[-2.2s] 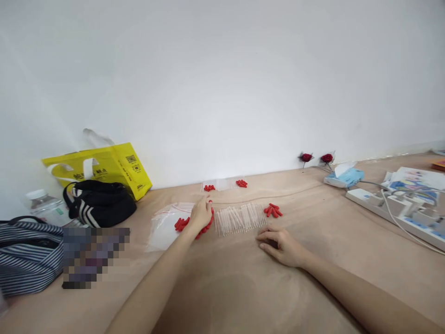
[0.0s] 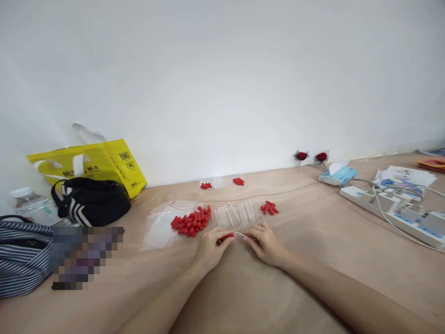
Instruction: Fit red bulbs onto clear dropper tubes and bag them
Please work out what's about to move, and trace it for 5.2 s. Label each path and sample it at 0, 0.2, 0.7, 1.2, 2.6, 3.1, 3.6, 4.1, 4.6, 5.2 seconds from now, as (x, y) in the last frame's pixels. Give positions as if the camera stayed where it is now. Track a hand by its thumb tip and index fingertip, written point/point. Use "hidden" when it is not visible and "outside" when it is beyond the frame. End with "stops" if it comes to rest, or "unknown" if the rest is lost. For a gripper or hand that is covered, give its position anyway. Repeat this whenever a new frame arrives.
red rubber bulb: (226, 238) (227, 238) (232, 246) (232, 245) (276, 194) (273, 199) stops
clear dropper tube: (241, 235) (240, 237) (240, 244) (239, 244) (284, 200) (281, 208) stops
red rubber bulb: hidden hidden hidden hidden hidden hidden hidden hidden (257, 226) (246, 239)
clear dropper tube: hidden hidden hidden hidden hidden hidden hidden hidden (236, 230) (234, 240)
left hand: (233, 238)/(237, 236) (234, 238)/(238, 236) (236, 246)/(240, 251) (235, 247)/(238, 254) (211, 230)/(212, 225) (217, 226)/(216, 229) (230, 211)/(222, 214) (229, 211)/(226, 212) (229, 231)/(231, 236) (227, 243)/(233, 244)
right hand: (246, 239)/(242, 239) (246, 242)/(241, 242) (247, 245)/(242, 248) (243, 244)/(239, 251) (283, 204)/(280, 199) (282, 208)/(280, 208) (272, 210)/(276, 213) (270, 212)/(274, 215) (262, 229)/(260, 227) (248, 242)/(245, 242)

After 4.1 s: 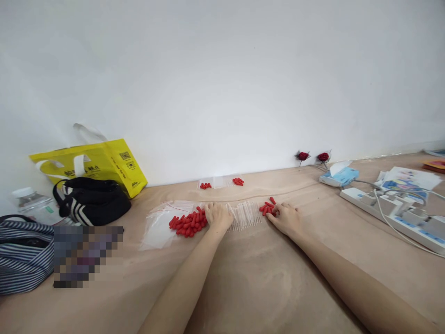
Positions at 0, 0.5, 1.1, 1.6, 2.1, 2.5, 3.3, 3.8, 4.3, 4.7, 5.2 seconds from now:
red rubber bulb: hidden (254, 227) (242, 238) (243, 240) (244, 242) (246, 243) (246, 237) (258, 200) (277, 197) stops
clear dropper tube: hidden (234, 231) (232, 241) (234, 243) (235, 245) (237, 246) (236, 243) (260, 222) hidden hidden hidden
left hand: (228, 211)/(224, 212) (227, 232)/(229, 237) (225, 244)/(230, 245) (228, 245)/(234, 245) (230, 247)/(236, 246) (231, 249)/(238, 247) (229, 246)/(234, 244) (229, 245)/(231, 237) (233, 218)/(227, 216) (232, 210)/(225, 212) (232, 214)/(231, 216)
right hand: (268, 213)/(273, 216) (260, 231)/(258, 228) (246, 243)/(242, 244) (245, 246)/(243, 246) (244, 247)/(242, 249) (243, 250)/(243, 251) (245, 245)/(243, 242) (259, 207)/(258, 198) (278, 202)/(279, 200) (272, 203)/(275, 207) (269, 208)/(274, 214)

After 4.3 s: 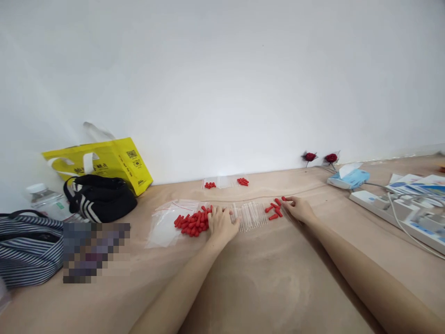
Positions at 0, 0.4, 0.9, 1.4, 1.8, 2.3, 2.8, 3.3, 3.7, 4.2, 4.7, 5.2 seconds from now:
red rubber bulb: (279, 212) (279, 212) (279, 210) (268, 223) (256, 236) (259, 241) (252, 241) (250, 240) (251, 241) (250, 245) stops
clear dropper tube: hidden hidden (239, 216) (232, 246) (236, 244) (235, 240) (239, 243) (241, 242) (241, 243) (241, 245) stops
left hand: (238, 219)/(232, 216) (237, 210)/(230, 212) (237, 215)/(236, 216) (224, 246)/(224, 251) (233, 245)/(236, 247) (230, 242)/(235, 239) (233, 245)/(238, 244) (234, 244)/(241, 242) (235, 244)/(241, 243) (237, 247)/(242, 247) (237, 248)/(242, 249) (238, 248)/(245, 249)
right hand: (284, 203)/(285, 201) (278, 204)/(281, 209) (275, 209)/(279, 215) (255, 240)/(260, 244) (254, 238)/(253, 241) (257, 246)/(250, 243) (250, 243)/(248, 246) (250, 243)/(247, 245) (249, 243)/(246, 245) (248, 247)/(246, 250) (250, 250)/(245, 249) (249, 251)/(244, 251)

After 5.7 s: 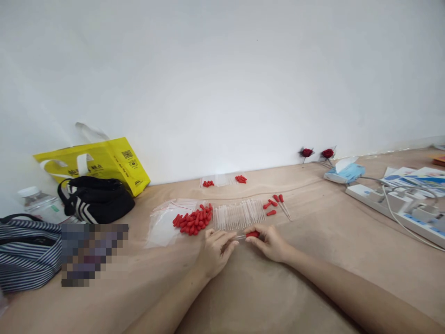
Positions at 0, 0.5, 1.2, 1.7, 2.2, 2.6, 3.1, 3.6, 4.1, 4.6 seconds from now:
red rubber bulb: (252, 235) (253, 227) (292, 194) (284, 197) stops
clear dropper tube: (240, 238) (243, 236) (297, 203) hidden hidden hidden (293, 209) stops
red rubber bulb: (271, 212) (271, 212) (271, 212) (271, 212) (271, 212) (271, 212) (255, 230) (251, 236) (252, 238) (253, 243)
clear dropper tube: hidden hidden hidden hidden hidden (245, 209) (236, 236) (238, 238) (240, 240) (242, 244)
left hand: (236, 242)/(239, 238) (238, 242)/(238, 254) (229, 232)/(228, 234) (247, 215)/(239, 215) (249, 210)/(243, 212) (245, 209)/(241, 211) (227, 241)/(234, 238) (230, 243)/(237, 241) (231, 243)/(240, 243) (233, 246)/(242, 248)
right hand: (248, 239)/(245, 237) (241, 240)/(242, 243) (293, 202)/(292, 205) (286, 203)/(284, 204) (269, 214)/(267, 212) (271, 211)/(269, 211) (255, 231)/(249, 233) (250, 240)/(247, 241) (249, 240)/(245, 243) (249, 246)/(245, 246)

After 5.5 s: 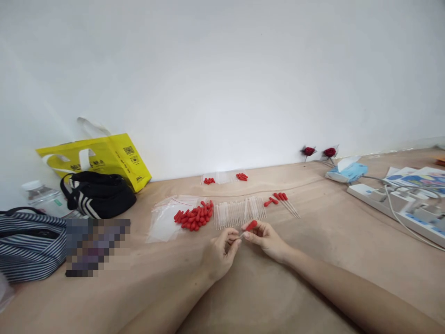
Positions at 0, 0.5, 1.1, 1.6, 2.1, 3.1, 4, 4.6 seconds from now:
red rubber bulb: (252, 225) (279, 195) (274, 197) stops
clear dropper tube: (241, 236) (288, 205) hidden hidden hidden (285, 207) stops
red rubber bulb: (273, 200) (273, 200) hidden hidden (270, 196) (259, 234) (257, 241) (257, 239)
clear dropper tube: hidden hidden hidden hidden (246, 207) (243, 238) stops
left hand: (238, 242)/(239, 236) (240, 242)/(240, 235) (236, 237)/(237, 240) (248, 208)/(243, 209) (244, 207)/(242, 210) (238, 240)/(236, 243) (240, 243)/(240, 248) (240, 241)/(239, 249)
right hand: (244, 236)/(245, 235) (275, 197)/(277, 200) (274, 201)/(276, 200) (276, 201)/(276, 201) (274, 202)/(272, 201) (257, 238)/(256, 238) (253, 246)/(252, 249) (251, 245)/(249, 247)

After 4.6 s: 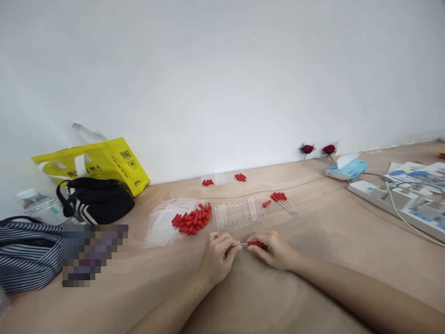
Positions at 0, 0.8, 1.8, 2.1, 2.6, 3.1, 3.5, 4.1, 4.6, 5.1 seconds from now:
red rubber bulb: (254, 244) (253, 235) (267, 197) stops
clear dropper tube: (243, 245) (241, 239) (276, 206) (276, 207) stops
red rubber bulb: (266, 203) (266, 203) (266, 203) (266, 204) (263, 211) (258, 222) (252, 241) (250, 237) (250, 240) (254, 242)
clear dropper tube: hidden hidden hidden hidden (218, 215) (235, 226) (240, 240) (240, 238) (241, 242) (241, 243)
left hand: (239, 245)/(238, 253) (238, 241)/(239, 246) (231, 234)/(232, 240) (218, 221)/(216, 218) (218, 215)/(214, 217) (228, 230)/(230, 233) (233, 241)/(238, 244) (233, 241)/(237, 243) (234, 244)/(240, 247) (235, 246)/(242, 246)
right hand: (250, 249)/(248, 250) (246, 243)/(244, 236) (272, 198)/(273, 198) (269, 204)/(265, 204) (271, 199)/(270, 200) (257, 224)/(258, 220) (251, 243)/(247, 241) (252, 236)/(250, 241) (249, 240)/(247, 245) (248, 245)/(247, 246)

